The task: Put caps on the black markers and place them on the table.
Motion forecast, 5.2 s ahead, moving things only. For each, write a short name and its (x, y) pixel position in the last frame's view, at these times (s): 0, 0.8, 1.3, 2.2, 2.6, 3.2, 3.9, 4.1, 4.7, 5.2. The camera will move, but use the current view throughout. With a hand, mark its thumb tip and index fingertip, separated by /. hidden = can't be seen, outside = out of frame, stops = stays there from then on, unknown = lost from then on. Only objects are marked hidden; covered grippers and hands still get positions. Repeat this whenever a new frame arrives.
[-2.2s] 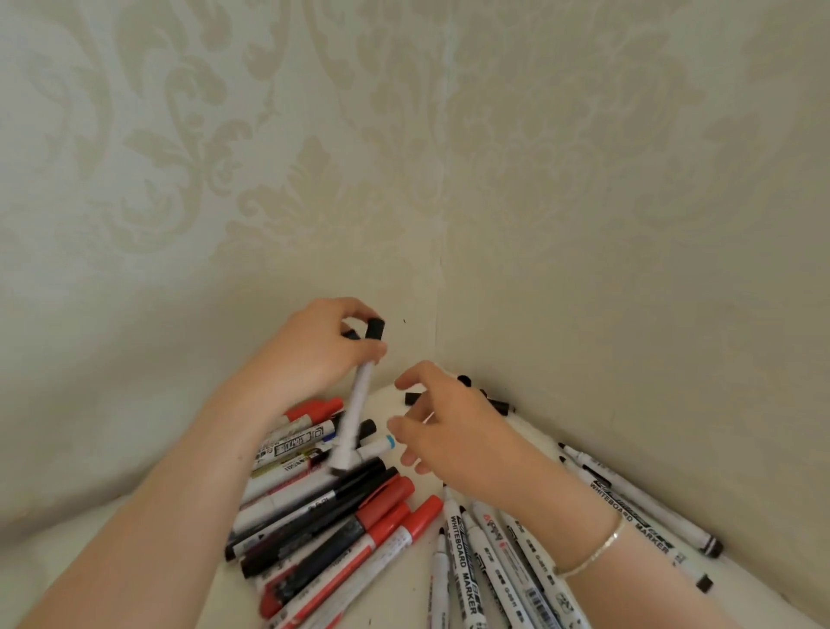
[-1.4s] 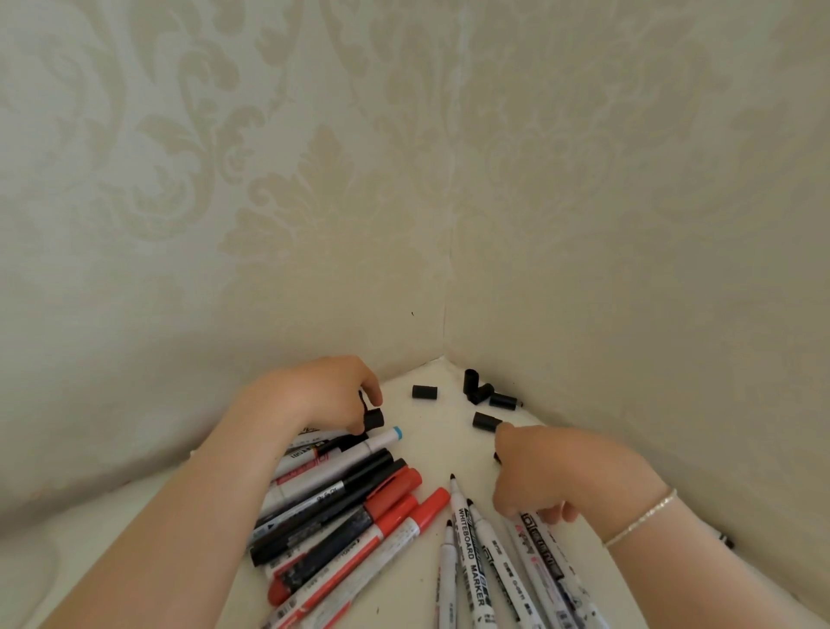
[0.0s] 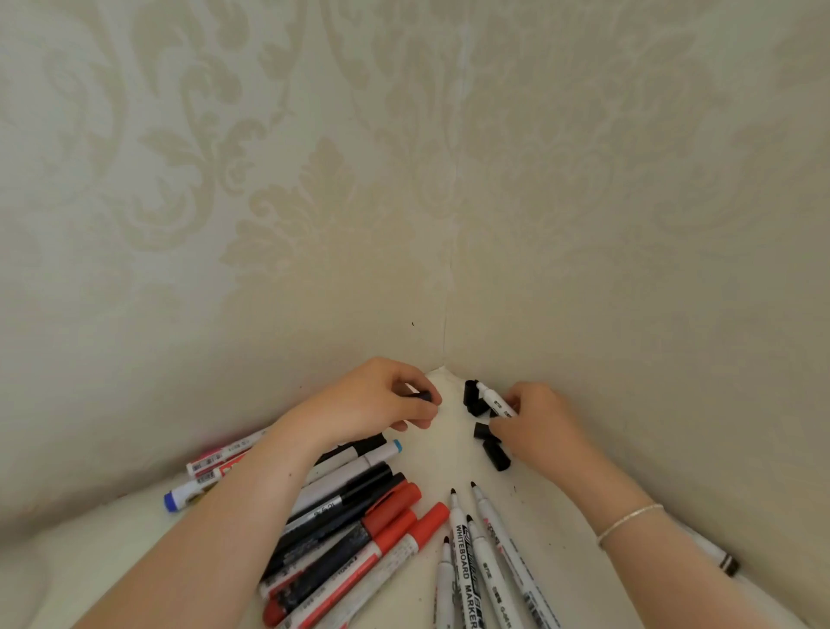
white-barreled black marker: (521, 424) (513, 434) (516, 434) (537, 407) (550, 393) (535, 401) (507, 386) (503, 386) (303, 488) hidden
white-barreled black marker: (644, 508) (644, 508) (644, 508) (644, 508) (644, 508) (644, 508) (652, 540) (654, 547) (659, 565) (595, 494)
black marker cap: (471, 390) (471, 390) (471, 390) (471, 390) (475, 382) (473, 360) (455, 350) (452, 345) (372, 439) (390, 450)
black marker cap: (485, 432) (487, 468) (491, 455) (500, 461) stops
black marker cap: (497, 454) (445, 458) (462, 465) (438, 472) stops
left hand: (436, 405)/(441, 402) (462, 462)/(463, 439) (480, 473)/(453, 453) (429, 402)/(438, 378) (477, 387)/(477, 378) (484, 376)/(484, 359) (472, 350)/(464, 341) (462, 352)/(460, 334) (371, 452)/(377, 432) (394, 465)/(406, 439)
right hand: (496, 417)/(501, 420) (472, 447)/(491, 429) (479, 449)/(493, 437) (505, 403)/(508, 401) (514, 388)/(517, 384) (495, 391)/(489, 387) (482, 380)/(472, 374) (460, 374)/(463, 366) (617, 499)/(614, 483) (549, 424)/(529, 417)

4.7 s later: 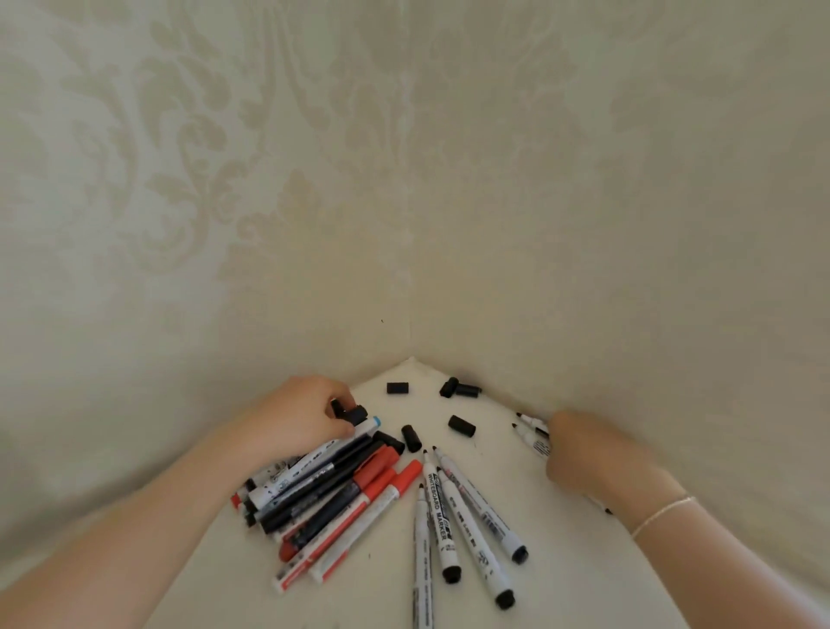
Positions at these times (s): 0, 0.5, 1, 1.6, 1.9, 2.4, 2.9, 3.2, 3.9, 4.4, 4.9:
white-barreled black marker: (305, 444) hidden hidden (327, 450) stops
white-barreled black marker: (560, 464) (502, 407) (515, 401) (528, 396) (518, 395) (514, 400) (511, 391) (502, 396) (501, 411) (515, 463) (513, 492)
white-barreled black marker: (538, 424) (538, 424) (538, 424) (538, 424) (538, 424) (538, 424) (538, 424) (538, 424) (538, 424) (577, 438) (565, 433)
black marker cap: (354, 415) (373, 421) stops
black marker cap: (462, 425) (462, 425) (462, 425) (461, 393) (455, 372) (454, 365) (456, 366) hidden hidden hidden (459, 454)
left hand: (355, 426)/(358, 411) (374, 434)/(382, 413) (404, 404)/(408, 383) (465, 394)/(476, 385) (463, 377)/(470, 364) (460, 376)/(473, 364) (466, 385)/(480, 370) (484, 354)/(479, 380) (478, 379)/(466, 395) (506, 433)/(490, 435) (471, 388)/(467, 379)
right hand: (549, 440)/(550, 430) (495, 388)/(479, 385) (510, 384)/(497, 383) (516, 382)/(505, 380) (507, 390)/(497, 388) (503, 400)/(491, 394) (501, 397)/(487, 380) (482, 396)/(471, 376) (473, 391)/(467, 407) (558, 427)/(559, 427) (535, 414)/(538, 409)

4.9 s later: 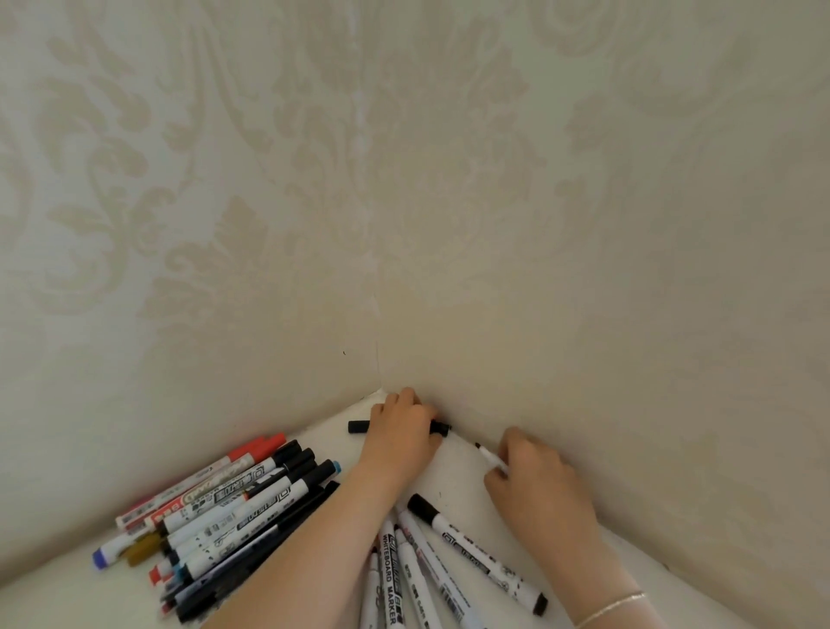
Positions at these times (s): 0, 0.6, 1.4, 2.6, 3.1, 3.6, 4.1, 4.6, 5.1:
white-barreled black marker: (532, 486) (494, 454) (461, 455) (476, 491) stops
white-barreled black marker with red logo: (441, 573) (441, 573) (441, 573) (435, 563) (474, 471) (457, 458) (449, 455) (444, 446) (445, 454)
black marker cap: (421, 421) (429, 417) (409, 411) (432, 454) stops
black marker cap: (440, 428) hidden hidden (418, 425) (424, 409) (406, 419) (392, 414) (402, 406) (403, 416)
left hand: (440, 426)/(436, 414) (443, 430)/(448, 413) (443, 412)/(440, 433) (389, 429)/(426, 409) (426, 418)/(425, 400) (408, 431)/(425, 415) (412, 429)/(422, 431) (425, 413)/(424, 425) (429, 425)/(431, 432)
right hand: (504, 458)/(507, 453) (470, 447)/(458, 432) (453, 458)/(434, 439) (419, 528)/(420, 520) (458, 455)/(470, 438) (444, 470)/(435, 447) (428, 459)/(405, 441) (426, 439)/(417, 431) (427, 451)/(418, 439)

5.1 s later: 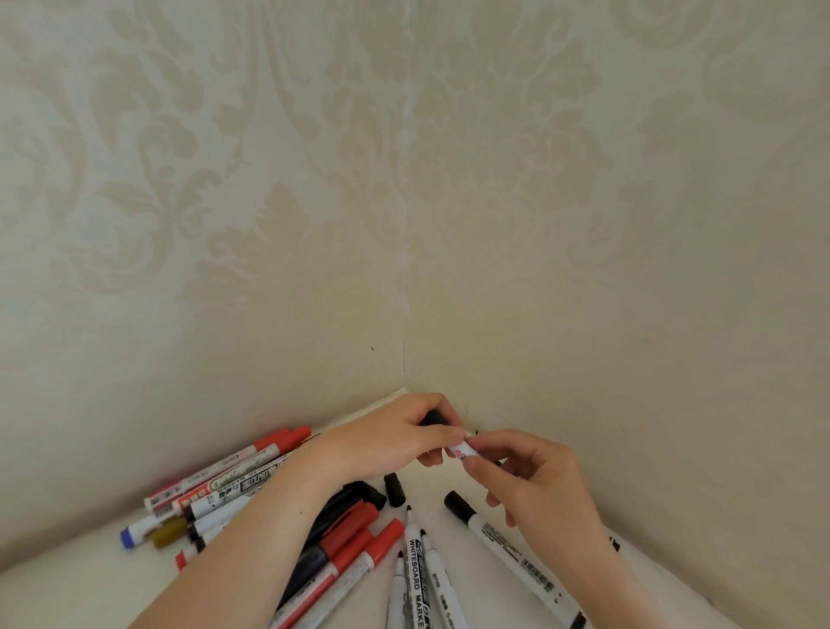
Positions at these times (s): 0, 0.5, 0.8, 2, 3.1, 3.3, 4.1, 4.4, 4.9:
white-barreled black marker: (515, 559) (516, 560) (504, 517) (531, 512) (485, 450) (490, 447) (508, 426) (489, 434) (475, 450)
white-barreled black marker with red logo: (486, 464) (415, 426) (368, 415) (499, 519) stops
black marker cap: (434, 419) (360, 379) (316, 375) (404, 423) hidden hidden hidden (411, 407) (413, 411)
black marker cap: (459, 506) (458, 504) (456, 473) (494, 474) (438, 401) (439, 399) (464, 495) (456, 518) (456, 518)
left hand: (464, 431)/(465, 438) (381, 387)/(383, 398) (340, 373)/(344, 385) (423, 430)/(423, 429) (468, 403)/(439, 436) (465, 406)/(432, 435) (494, 524)/(491, 499) (415, 417)/(432, 418) (429, 425)/(454, 415)
right hand: (462, 458)/(455, 445) (468, 500)/(461, 478) (458, 477)/(445, 481) (471, 489)/(485, 465) (446, 425)/(442, 456) (449, 425)/(453, 458) (497, 421)/(477, 383) (486, 433)/(483, 405) (474, 457)/(467, 442)

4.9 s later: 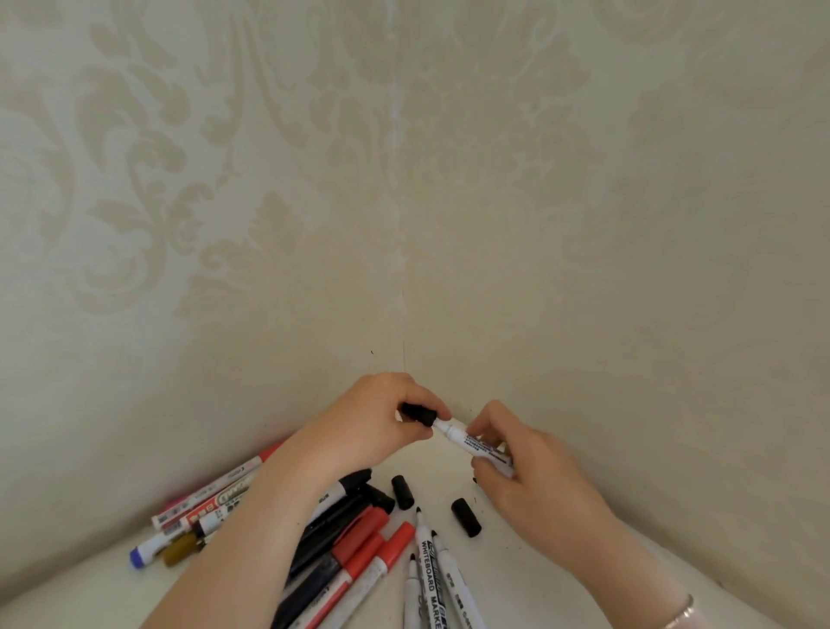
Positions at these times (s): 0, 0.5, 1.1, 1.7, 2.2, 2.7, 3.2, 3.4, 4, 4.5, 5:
white-barreled black marker: (482, 450) (488, 450) (513, 492) (518, 517) (522, 539) stops
white-barreled black marker: (458, 587) (458, 587) (458, 587) (458, 587) (479, 585) (436, 419) (431, 419) (431, 419) (426, 410) (424, 419) (409, 411)
black marker cap: (418, 414) (433, 424) (463, 471) (472, 477) (478, 482) stops
black marker cap: (466, 516) (466, 516) (466, 516) (466, 492) (489, 447) (516, 392) (507, 401) (510, 400) (508, 415) (493, 411) (463, 389)
left hand: (434, 426)/(459, 416) (455, 399)/(468, 426) (433, 406)/(437, 412) (449, 523)/(421, 519) (493, 537)/(468, 538) (488, 422)/(472, 414) (482, 423)/(466, 413) (482, 422)/(466, 412) (473, 414)/(460, 405) (476, 424)/(463, 414) (466, 388)/(461, 397)
right hand: (481, 457)/(473, 442) (464, 454)/(454, 437) (487, 468)/(506, 476) (465, 484)/(470, 478) (485, 455)/(494, 448) (522, 398)/(512, 376) (520, 400)/(501, 382) (523, 400)/(504, 381) (508, 408)/(501, 386) (496, 411)/(492, 394) (466, 378)/(452, 375)

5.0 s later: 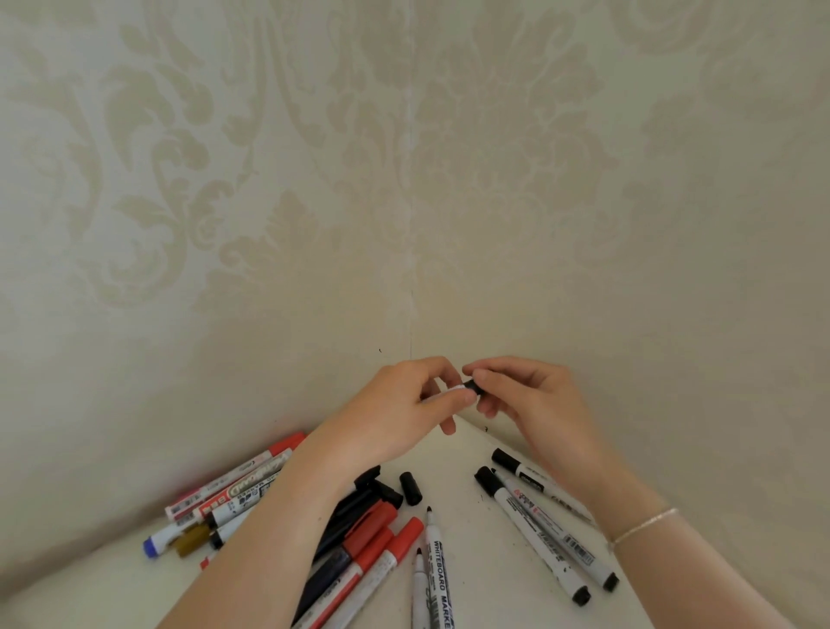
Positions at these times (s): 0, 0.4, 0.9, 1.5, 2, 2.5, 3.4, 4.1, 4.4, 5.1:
white-barreled black marker: (421, 407) (430, 380) (432, 366) (485, 454) (492, 503) (512, 513) (554, 536) stops
black whiteboard marker with bold lettering: (438, 577) (438, 577) (438, 577) (438, 577) (438, 577) (463, 594) (488, 465) (482, 463) (486, 458) (504, 451)
black marker cap: (475, 386) (471, 350) (468, 333) (462, 392) (485, 431) (506, 468) hidden hidden hidden hidden
black marker cap: (410, 488) (410, 488) (410, 488) (410, 488) (408, 480) (413, 468) (421, 460) stops
black marker cap: (388, 494) (388, 494) (388, 494) (388, 494) hidden hidden (418, 425) (438, 409) (460, 398) (480, 391)
left hand: (477, 386)/(472, 395) (464, 357)/(475, 367) (467, 342)/(468, 359) (451, 381)/(438, 403) (390, 493)/(404, 463) (399, 485)/(405, 465) (429, 439)/(431, 425) (428, 397)/(436, 384) (442, 392)/(458, 381) (406, 437)/(410, 419)
right hand: (476, 376)/(462, 373) (458, 322)/(416, 323) (457, 302)/(401, 320) (447, 368)/(436, 431) (460, 434)/(457, 446) (436, 511)/(452, 491) (450, 446)/(455, 433) (456, 448)/(449, 426) (451, 363)/(452, 430) (467, 376)/(480, 413)

